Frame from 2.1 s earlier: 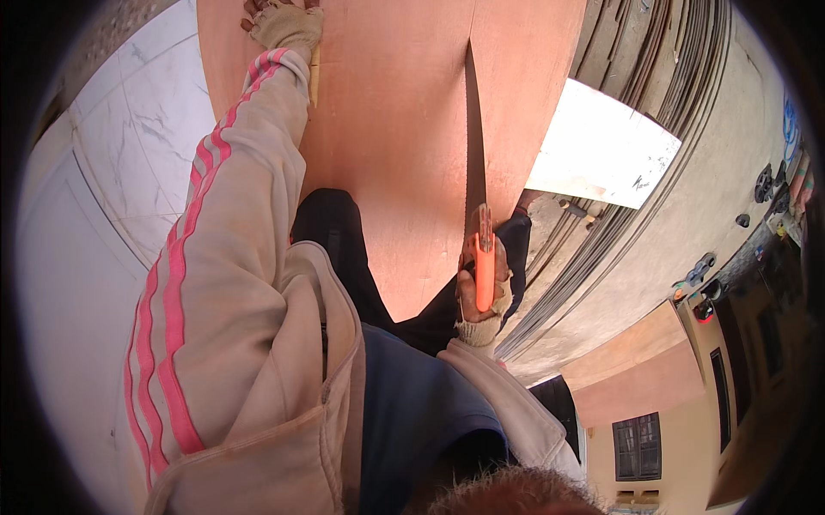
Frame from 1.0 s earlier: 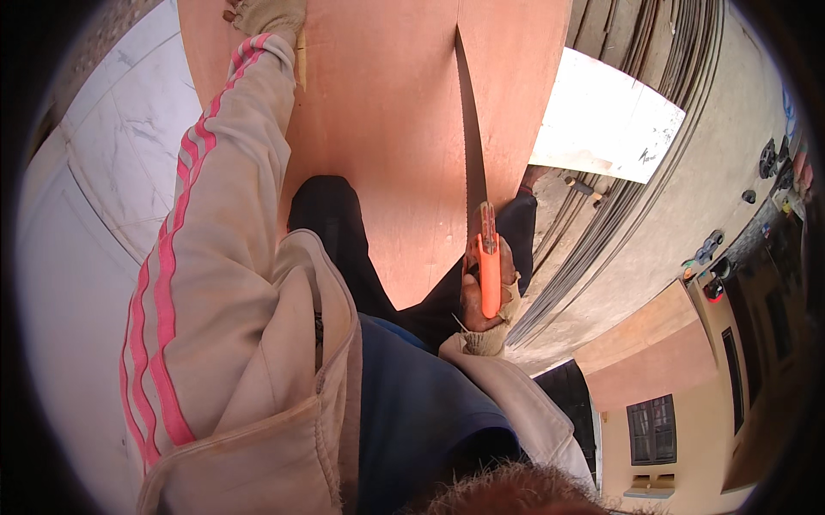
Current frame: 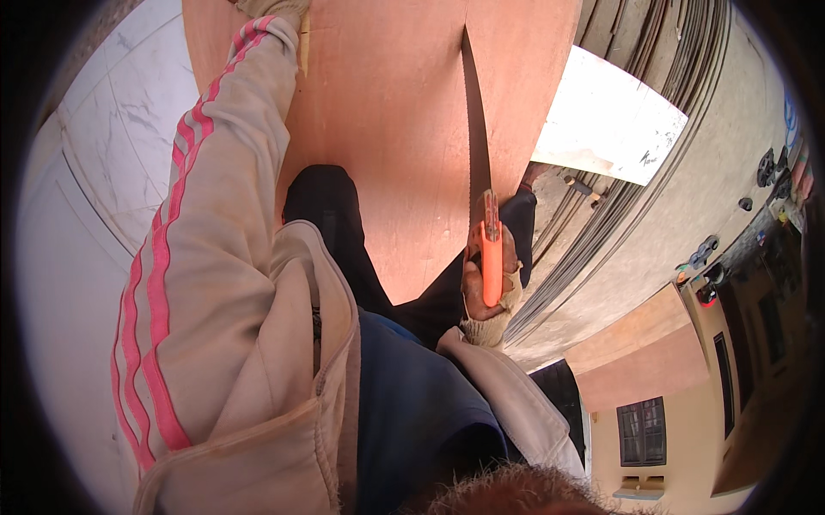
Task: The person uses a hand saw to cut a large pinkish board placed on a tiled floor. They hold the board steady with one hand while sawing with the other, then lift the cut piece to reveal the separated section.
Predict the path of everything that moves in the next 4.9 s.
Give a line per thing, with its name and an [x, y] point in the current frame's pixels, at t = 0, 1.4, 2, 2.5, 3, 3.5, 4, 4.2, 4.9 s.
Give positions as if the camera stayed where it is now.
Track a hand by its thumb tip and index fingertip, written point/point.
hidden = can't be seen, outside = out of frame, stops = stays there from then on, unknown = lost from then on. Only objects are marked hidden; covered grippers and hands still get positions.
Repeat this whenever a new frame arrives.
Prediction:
hand saw with orange handle: [481, 174] [473, 192] [478, 133] [470, 128] [482, 148] [481, 142] [484, 138] [478, 204] [477, 140]
left hand: outside outside [294, 0]/outside [296, 72]/[262, 59] [293, 73]/[259, 60] [304, 71]/[270, 57] unknown
right hand: [475, 258]/[494, 223] [456, 286]/[490, 244] [470, 187]/[491, 156] [454, 197]/[472, 166] [480, 215]/[498, 169] [473, 210]/[494, 173] [478, 204]/[491, 169] [469, 276]/[487, 247] [472, 202]/[489, 171]

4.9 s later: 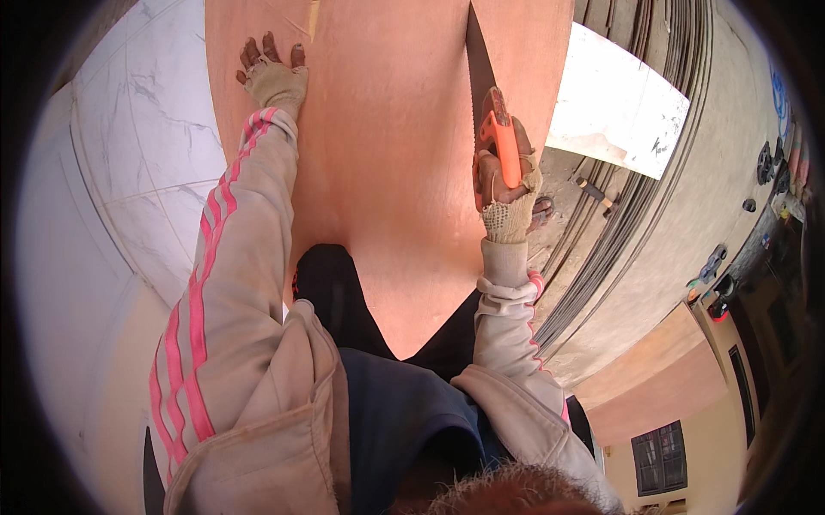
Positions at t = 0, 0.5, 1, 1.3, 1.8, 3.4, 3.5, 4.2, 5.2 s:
hand saw with orange handle: [489, 93] [491, 102] [492, 105] [491, 148] [483, 155] [478, 155] [472, 172] [474, 176] [473, 167]
right hand: [488, 164]/[504, 129] [487, 180]/[500, 141] [490, 178]/[506, 141] [484, 230]/[503, 190] [484, 238]/[503, 200] [469, 235]/[488, 201] [468, 255]/[488, 221] [471, 247]/[487, 213] [470, 249]/[489, 214]

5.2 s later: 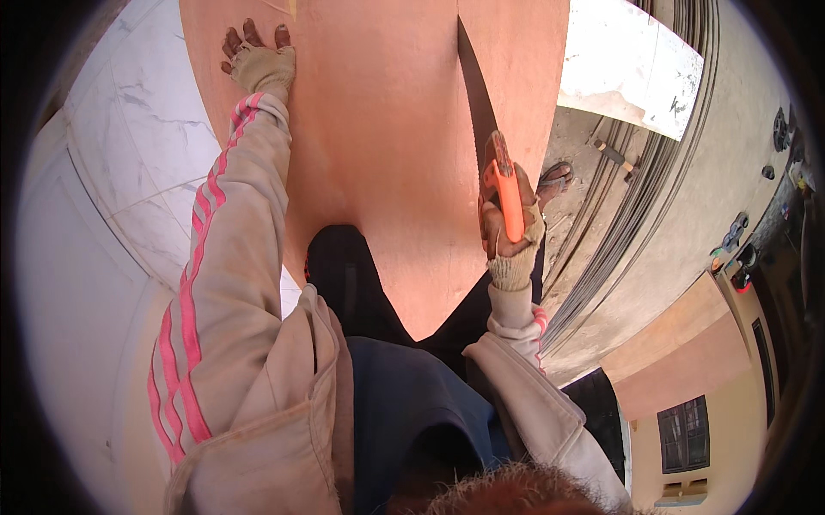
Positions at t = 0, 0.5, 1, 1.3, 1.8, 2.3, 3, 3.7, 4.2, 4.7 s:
hand saw with orange handle: [486, 129] [486, 131] [481, 122] [485, 205] [484, 202] [483, 190] [474, 159] [460, 156] [464, 176] [470, 168]
left hand: [284, 27]/[247, 19] [282, 28]/[244, 19] [281, 28]/[244, 20] [277, 28]/[240, 20] [276, 27]/[239, 20] [278, 27]/[238, 19] [263, 31]/[232, 18] [269, 143]/[237, 131] [262, 147]/[230, 140] [271, 142]/[237, 135]
right hand: [489, 218]/[507, 179] [488, 220]/[501, 181] [481, 206]/[496, 170] [479, 282]/[496, 254] [476, 278]/[497, 244] [473, 267]/[501, 231] [476, 225]/[494, 187] [471, 217]/[489, 179] [465, 240]/[480, 196] [470, 239]/[490, 196]

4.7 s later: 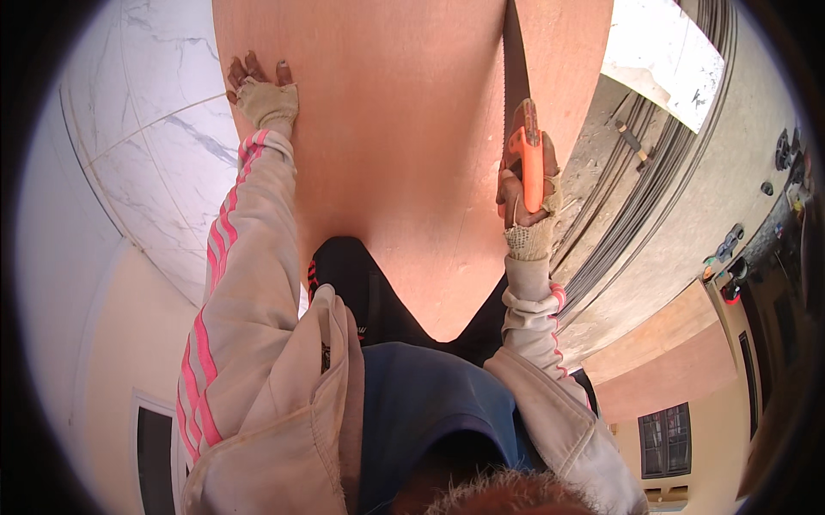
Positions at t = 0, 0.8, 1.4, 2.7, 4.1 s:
hand saw with orange handle: [520, 100] [528, 139] [533, 192] [528, 103] [532, 140]
right hand: [511, 179]/[537, 134] [524, 222]/[545, 177] [529, 263]/[555, 223] [519, 177]/[534, 142] [519, 223]/[537, 181]

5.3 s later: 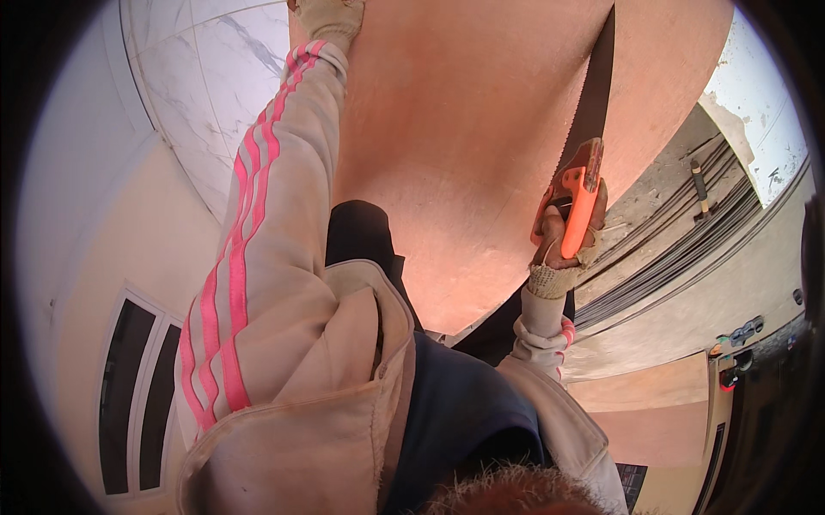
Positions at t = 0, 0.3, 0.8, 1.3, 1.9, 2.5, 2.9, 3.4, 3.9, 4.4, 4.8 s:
hand saw with orange handle: [586, 135] [588, 135] [580, 156] [594, 131] [577, 167] [561, 213] [586, 153] [585, 148] [587, 135] [587, 143] [576, 160]
right hand: [554, 216]/[599, 176] [555, 210]/[592, 169] [536, 235]/[578, 209] [557, 208]/[590, 178] [540, 241]/[574, 209] [519, 276]/[562, 251] [551, 226]/[582, 198] [549, 217]/[578, 190] [551, 205]/[580, 178] [552, 211]/[583, 188] [540, 226]/[574, 201]

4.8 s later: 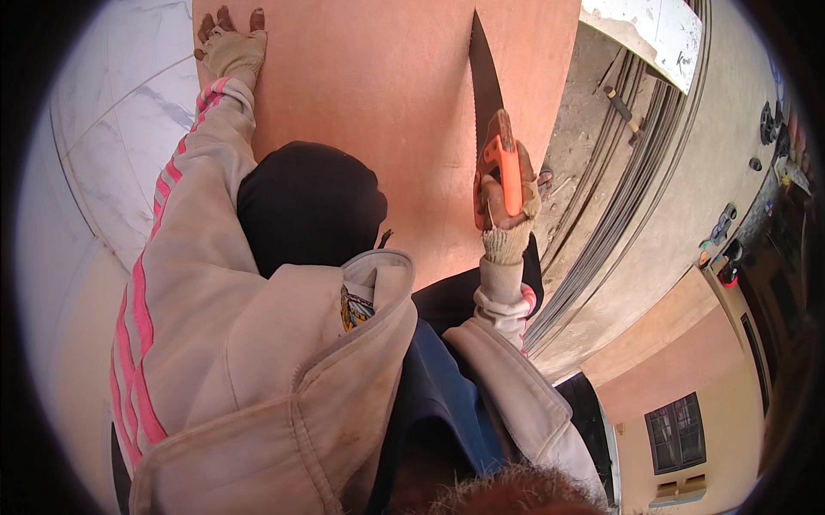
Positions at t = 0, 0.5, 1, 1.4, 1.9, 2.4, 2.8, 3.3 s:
hand saw with orange handle: [492, 112] [488, 125] [485, 151] [487, 213] [484, 214] [483, 218] [481, 175] [479, 176]
right hand: [484, 190]/[507, 152] [486, 200]/[506, 162] [490, 228]/[511, 186] [479, 292]/[508, 252] [474, 291]/[500, 254] [475, 291]/[502, 254] [473, 240]/[501, 203] [469, 256]/[496, 218]

